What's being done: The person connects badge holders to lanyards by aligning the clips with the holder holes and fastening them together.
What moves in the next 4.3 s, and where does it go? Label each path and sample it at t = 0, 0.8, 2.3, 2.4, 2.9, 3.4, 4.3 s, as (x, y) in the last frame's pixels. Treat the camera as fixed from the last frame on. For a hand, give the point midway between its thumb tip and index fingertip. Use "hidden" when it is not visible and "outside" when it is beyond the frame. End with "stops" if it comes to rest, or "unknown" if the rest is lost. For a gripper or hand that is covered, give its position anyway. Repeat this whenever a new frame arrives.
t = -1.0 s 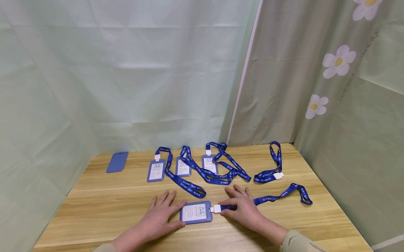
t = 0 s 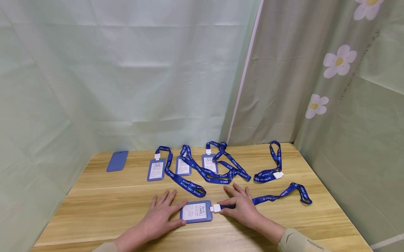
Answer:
blue badge holder: hidden hidden (159, 214) (153, 213) (132, 208) (117, 205) (116, 201)
blue lanyard with white clip: (270, 198) hidden (221, 209) (219, 209) (208, 206) (194, 202) (168, 201)

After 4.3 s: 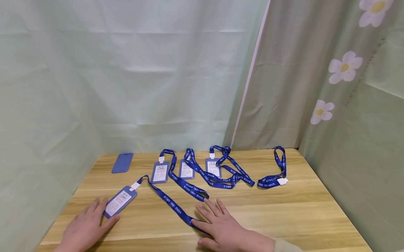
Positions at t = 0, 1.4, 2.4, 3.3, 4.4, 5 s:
blue badge holder: (120, 202) (136, 177) (138, 173) stops
blue lanyard with white clip: (170, 204) (162, 189) stops
blue lanyard with white clip: (278, 173) (278, 173) (278, 173) (278, 173) (277, 175) (271, 179)
left hand: (106, 209) (134, 190) (136, 183) (174, 191) (246, 222) unknown
right hand: (187, 233) (174, 211) (173, 199) (251, 187) (277, 187) (273, 203)

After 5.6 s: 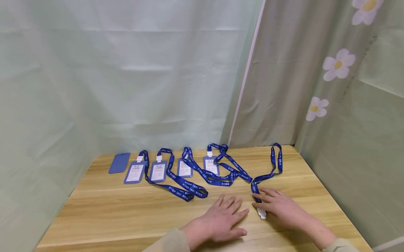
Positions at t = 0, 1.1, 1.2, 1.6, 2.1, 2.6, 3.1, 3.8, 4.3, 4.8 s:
blue badge holder: (119, 163) (119, 163) (119, 163) (119, 163) (120, 163) (119, 164) (112, 173) (108, 188) (108, 187) (115, 197)
blue lanyard with white clip: (267, 176) (274, 184) stops
right hand: (252, 208) (228, 210) stops

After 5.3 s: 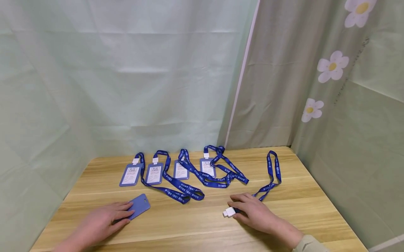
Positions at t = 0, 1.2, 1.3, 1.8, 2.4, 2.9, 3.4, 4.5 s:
blue badge holder: (135, 208) (182, 219) (182, 219) (181, 219) (180, 213) (174, 218) (176, 218) (182, 219)
left hand: (127, 219) (174, 225) (174, 225) (174, 224) (169, 211) (163, 210) (163, 220) (167, 221)

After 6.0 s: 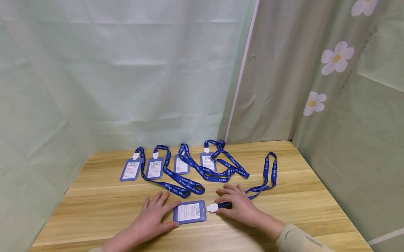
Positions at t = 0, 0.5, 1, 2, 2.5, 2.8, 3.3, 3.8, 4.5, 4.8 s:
blue badge holder: hidden hidden hidden hidden hidden hidden (190, 212) (190, 213) (164, 215) (154, 216)
blue lanyard with white clip: hidden (262, 188) (262, 189) (262, 189) (262, 190) (261, 190) (261, 190) (261, 191) (258, 208) (220, 215)

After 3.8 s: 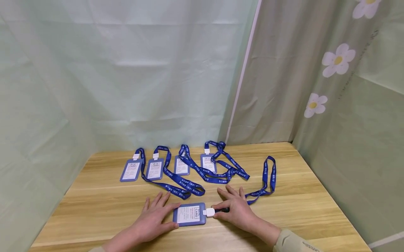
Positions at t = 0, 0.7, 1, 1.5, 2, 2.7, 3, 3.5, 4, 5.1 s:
blue badge holder: (189, 214) (163, 216) (154, 217) (127, 216) (108, 213) (94, 212) (94, 212) (90, 208) (83, 205) hidden
blue lanyard with white clip: (261, 193) (257, 210) (220, 217) (207, 217) (186, 212) (168, 206) (168, 205) (159, 203) (145, 205) hidden
right hand: (206, 213) (213, 215) (214, 217) (213, 221) (214, 219) (194, 224) (197, 233) (184, 242) (166, 240) unknown

